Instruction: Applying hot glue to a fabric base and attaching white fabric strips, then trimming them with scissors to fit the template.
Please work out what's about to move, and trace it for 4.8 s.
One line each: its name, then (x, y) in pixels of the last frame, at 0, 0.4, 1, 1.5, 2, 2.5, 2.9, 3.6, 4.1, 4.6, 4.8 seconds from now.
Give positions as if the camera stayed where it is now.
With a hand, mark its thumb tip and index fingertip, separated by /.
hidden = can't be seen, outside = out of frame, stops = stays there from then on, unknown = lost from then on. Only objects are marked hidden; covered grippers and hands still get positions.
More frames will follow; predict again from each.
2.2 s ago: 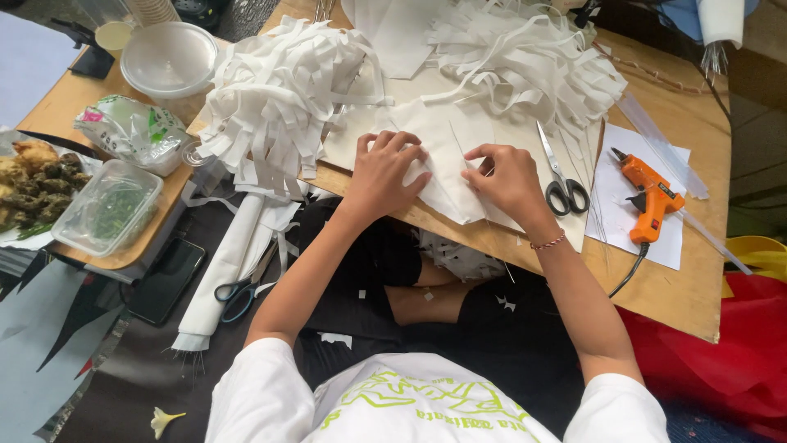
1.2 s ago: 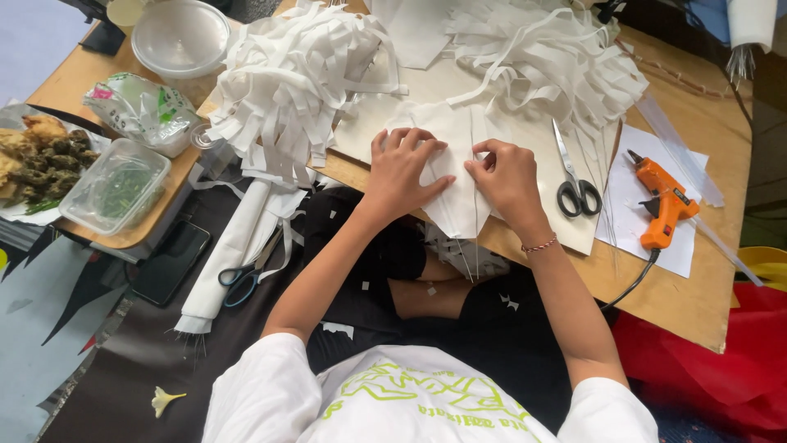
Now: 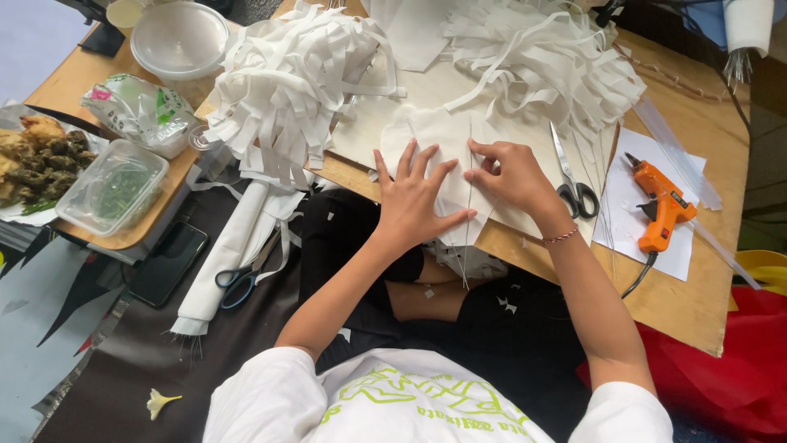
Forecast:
white petal-shaped fabric base: (444, 165) (443, 161) (440, 146) stops
left hand: (471, 213)/(455, 164) (468, 220)/(455, 165) (463, 200)/(454, 149) (469, 198)/(455, 145) (472, 206)/(455, 145) (473, 207)/(454, 145) (473, 208)/(454, 146) (467, 214)/(451, 154) (463, 217)/(449, 156) stops

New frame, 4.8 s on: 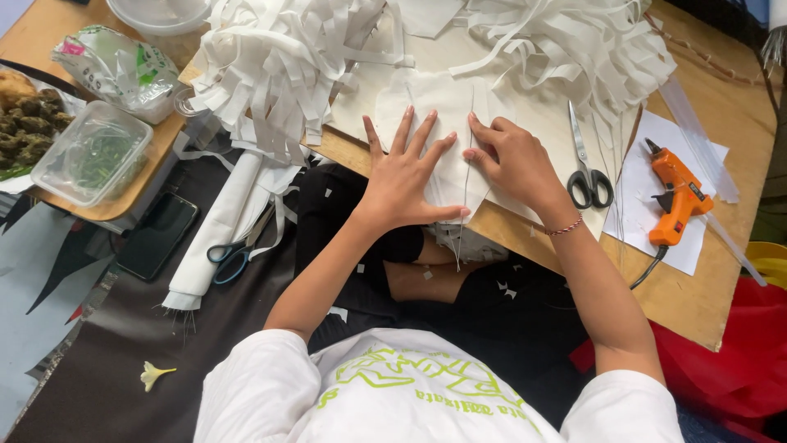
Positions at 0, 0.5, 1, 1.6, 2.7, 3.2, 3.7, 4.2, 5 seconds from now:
thin metal wire: (467, 178) (469, 177) (470, 178) (471, 178) (478, 166) (483, 150) (486, 151) stops
left hand: (467, 211)/(453, 137) (461, 231)/(455, 135) (454, 237)/(455, 136) (447, 236)/(455, 135) (461, 181)/(459, 135) (477, 173)/(479, 132) (475, 175)/(479, 139) (476, 171)/(478, 138) (347, 74)/(339, 44)
right hand: (466, 151)/(469, 122) (466, 150)/(469, 120) (465, 151)/(469, 121) (466, 152)/(470, 120) (477, 132)/(478, 106) (484, 119)/(483, 93) (482, 121)/(482, 94) (481, 125)/(483, 95) (490, 121)/(493, 88)

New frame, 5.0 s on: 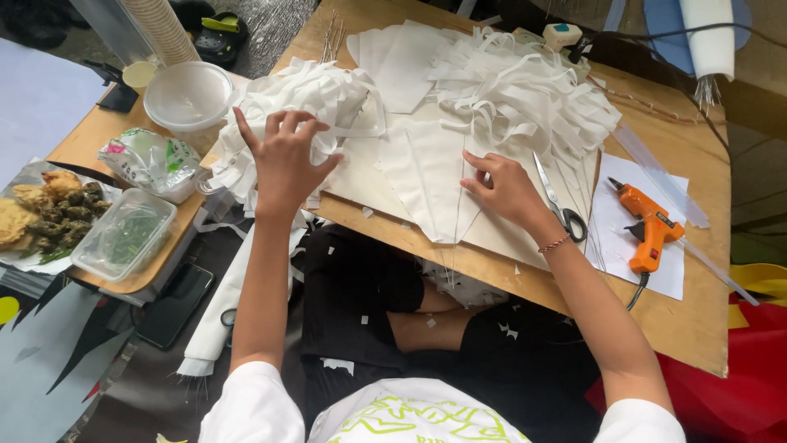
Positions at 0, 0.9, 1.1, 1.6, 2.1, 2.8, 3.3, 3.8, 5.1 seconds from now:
white fabric strip: hidden (424, 146) (436, 166) (460, 200) (444, 205) (432, 209) (408, 261) (447, 312) hidden
left hand: (336, 155)/(328, 133) (415, 147)/(415, 137) (401, 166)/(405, 157) (402, 194)/(397, 169) (385, 165)/(357, 131) (374, 159)/(346, 135) (391, 199)/(366, 173) (460, 283)/(457, 244) (334, 51)/(332, 33)
right hand: (465, 181)/(465, 153) (431, 146)/(427, 150) (476, 163)/(470, 168) (538, 218)/(537, 206) (512, 250)/(518, 227) (494, 273)/(520, 261) (453, 339)/(465, 309) (452, 286)/(464, 248) (489, 288)/(485, 268)

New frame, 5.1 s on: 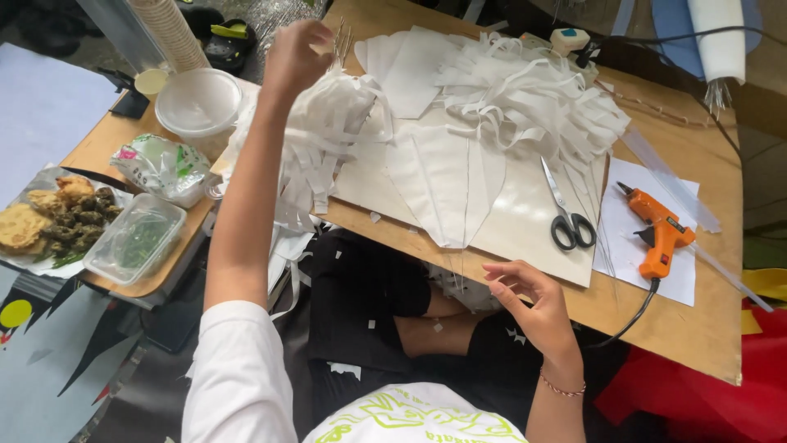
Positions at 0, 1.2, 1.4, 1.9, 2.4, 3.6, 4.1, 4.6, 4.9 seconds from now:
black-handled scissors: (564, 213) (564, 213) (564, 213) (564, 213) (564, 213) (564, 213) (556, 203) (576, 242) (599, 378)
white fabric strip: hidden (341, 59) (331, 54) (397, 214) (444, 256) (498, 274) (473, 297) (485, 273) (516, 278)
left hand: (326, 51)/(324, 33) (305, 52)/(300, 37) (305, 36)/(305, 11) (378, 193)/(402, 181) (401, 263)/(416, 235) (495, 296)/(497, 257) (491, 273)/(510, 286) (496, 279)/(499, 280) (520, 291)/(527, 280)
right hand: (488, 289)/(484, 268) (490, 295)/(485, 278) (493, 292)/(488, 277) (480, 255)/(476, 212) (486, 259)/(483, 248) (508, 271)/(514, 264) (568, 228)/(576, 214) (584, 270)/(589, 247) (575, 406)/(574, 343)

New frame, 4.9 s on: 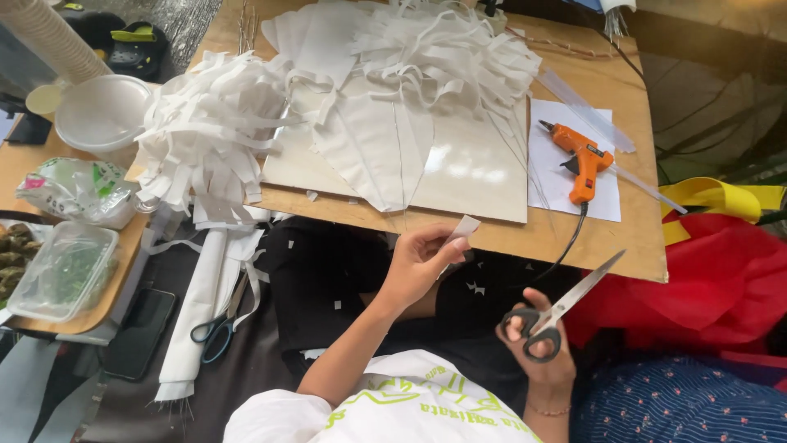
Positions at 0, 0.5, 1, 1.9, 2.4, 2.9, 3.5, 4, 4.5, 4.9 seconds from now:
black-handled scissors: (551, 315) (471, 279) (470, 275) (474, 271) (477, 264) (482, 261) (506, 125) (433, 107) (430, 101) (420, 102)
white fabric strip: (459, 236) (451, 256) (446, 268) (466, 259) (460, 260) (461, 258) (459, 193) (415, 172) (411, 165) (406, 168)
left hand: (463, 248)/(469, 237) (462, 255)/(463, 248) (468, 265)/(464, 258) (465, 261)/(465, 258) (466, 254)/(467, 252) (463, 254)/(466, 248) (432, 270)/(430, 246) (411, 252)/(399, 232) (405, 251)/(395, 231) (405, 250)/(394, 230)
right hand: (533, 345)/(526, 288) (456, 325)/(454, 282) (458, 319)/(456, 285) (460, 321)/(459, 284) (471, 309)/(460, 279) (479, 305)/(465, 273) (504, 165)/(496, 149) (427, 126)/(437, 122) (427, 126)/(435, 114) (417, 127)/(434, 112)

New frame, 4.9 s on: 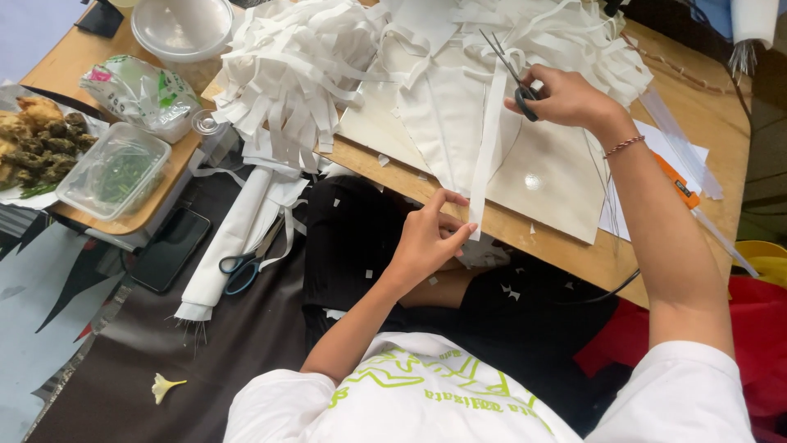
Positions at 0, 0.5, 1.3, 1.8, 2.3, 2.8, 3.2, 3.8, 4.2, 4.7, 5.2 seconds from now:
black-handled scissors: (516, 81) (569, 72) (618, 206) (683, 104) outside outside (641, 137) (586, 173) (587, 49) (586, 93) (557, 116)
white fabric strip: (488, 148) (513, 134) (564, 195) (553, 207) outside hidden hidden hidden hidden hidden hidden
white fabric strip: hidden hidden hidden hidden hidden hidden hidden hidden (455, 90) (498, 132) (492, 162)
left hand: (471, 231)/(463, 208) (465, 234)/(460, 206) (555, 222)/(545, 229) (540, 241)/(540, 240) outside outside (263, 10)/outside (281, 36)/(282, 34) (432, 63)/(433, 66) (453, 135)/(457, 135) (457, 159)/(463, 155)
right hand: (507, 108)/(526, 96) (555, 99)/(559, 87) (596, 269)/(585, 191) (610, 156)/(640, 124) outside (699, 10)/(731, 4) (611, 173)/(631, 131) (563, 205)/(573, 175) (518, 112)/(556, 55) (543, 135)/(562, 109) (523, 163)/(535, 136)

